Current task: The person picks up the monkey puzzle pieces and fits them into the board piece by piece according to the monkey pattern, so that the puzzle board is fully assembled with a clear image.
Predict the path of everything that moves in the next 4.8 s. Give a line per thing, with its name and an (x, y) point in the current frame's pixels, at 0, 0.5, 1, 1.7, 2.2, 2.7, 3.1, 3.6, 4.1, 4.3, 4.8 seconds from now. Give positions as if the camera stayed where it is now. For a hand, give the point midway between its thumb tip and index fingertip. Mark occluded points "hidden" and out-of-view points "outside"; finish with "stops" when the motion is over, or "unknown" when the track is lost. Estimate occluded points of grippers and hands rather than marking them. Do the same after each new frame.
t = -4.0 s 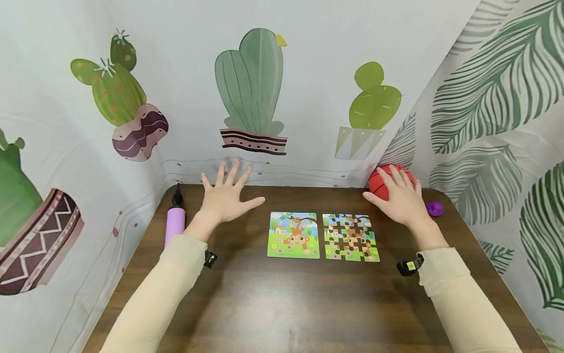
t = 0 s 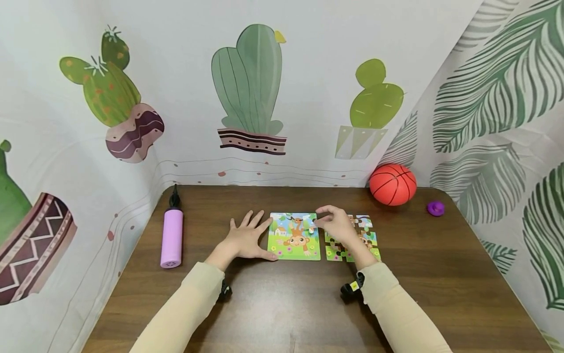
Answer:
puzzle corner piece with sky and leaves: (310, 220) (286, 219) (280, 219) stops
right hand: (316, 217) (293, 218) (287, 219) (307, 221) (349, 216) stops

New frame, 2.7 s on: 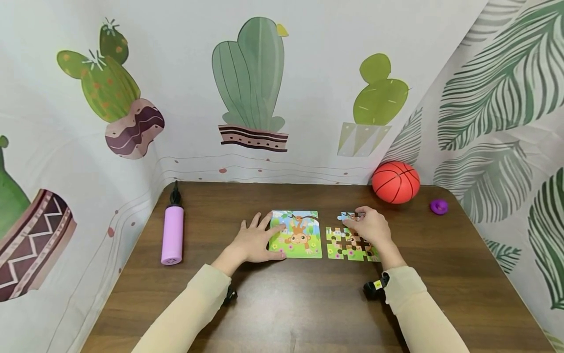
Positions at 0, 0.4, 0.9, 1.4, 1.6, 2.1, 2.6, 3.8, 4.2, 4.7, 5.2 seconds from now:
puzzle edge piece with branch and monkey tail: (346, 218) (346, 218) (346, 217) (346, 215) (346, 215) (345, 214) (347, 215) (303, 219) (296, 218) stops
right hand: (352, 217) (351, 217) (350, 218) (350, 216) (350, 215) (350, 215) (354, 212) (311, 217) (304, 218) stops

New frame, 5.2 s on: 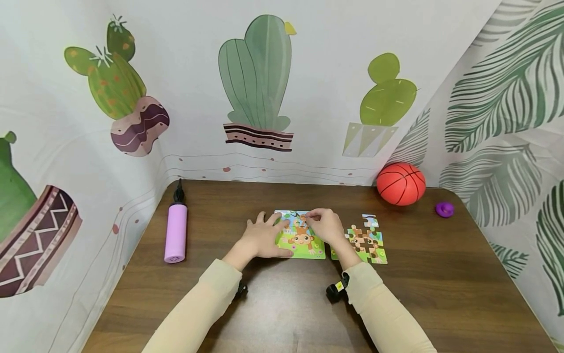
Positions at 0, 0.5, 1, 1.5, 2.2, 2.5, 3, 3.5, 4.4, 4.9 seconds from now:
puzzle corner piece with sky and branch: (370, 221) (370, 221) (370, 221) (370, 221) (370, 219) (370, 219) (371, 220) (373, 218) (330, 219) (314, 218)
left hand: (292, 236) (294, 236) (299, 238) (306, 241) unknown
right hand: (306, 218) (306, 219) (338, 217) (378, 219) (372, 220) (372, 220) (376, 219) (381, 215) (336, 215) (319, 216)

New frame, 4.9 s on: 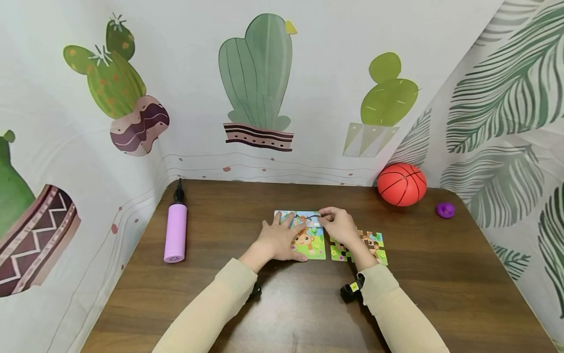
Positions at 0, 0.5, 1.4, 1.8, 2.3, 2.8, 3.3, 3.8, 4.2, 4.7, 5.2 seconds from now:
right hand: (319, 216) (317, 216) (337, 217) (343, 225) (345, 233) (343, 238) (341, 237) (341, 236) (339, 235) (340, 232) (339, 228)

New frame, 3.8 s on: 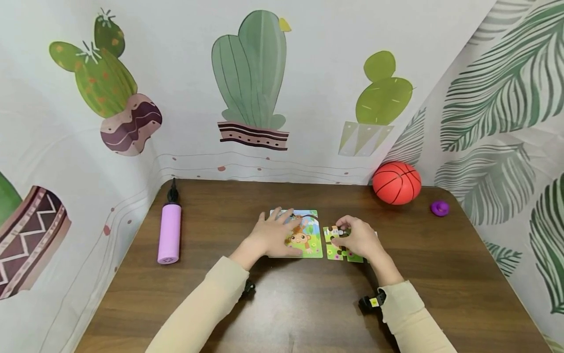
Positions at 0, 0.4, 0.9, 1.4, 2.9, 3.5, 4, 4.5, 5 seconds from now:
puzzle edge piece with little house: (332, 232) (332, 232) (330, 233) (328, 229) (282, 232) stops
right hand: (336, 235) (334, 234) (336, 231) (335, 227) (288, 228) (289, 229) (291, 230) (305, 228) (349, 229)

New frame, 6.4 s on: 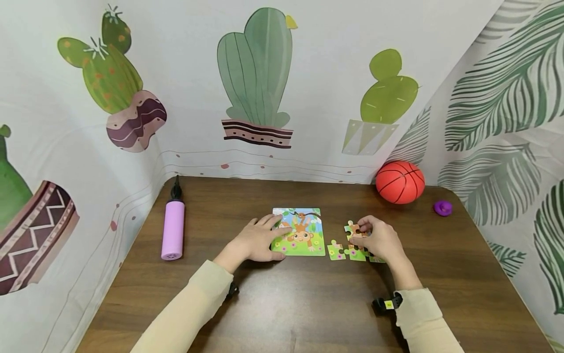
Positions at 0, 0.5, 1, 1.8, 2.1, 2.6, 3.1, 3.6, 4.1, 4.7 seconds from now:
puzzle piece with monkey body: (353, 229) (354, 230) (350, 230) (308, 231) (300, 228) stops
right hand: (357, 233) (360, 231) (356, 226) (313, 225) (305, 224) stops

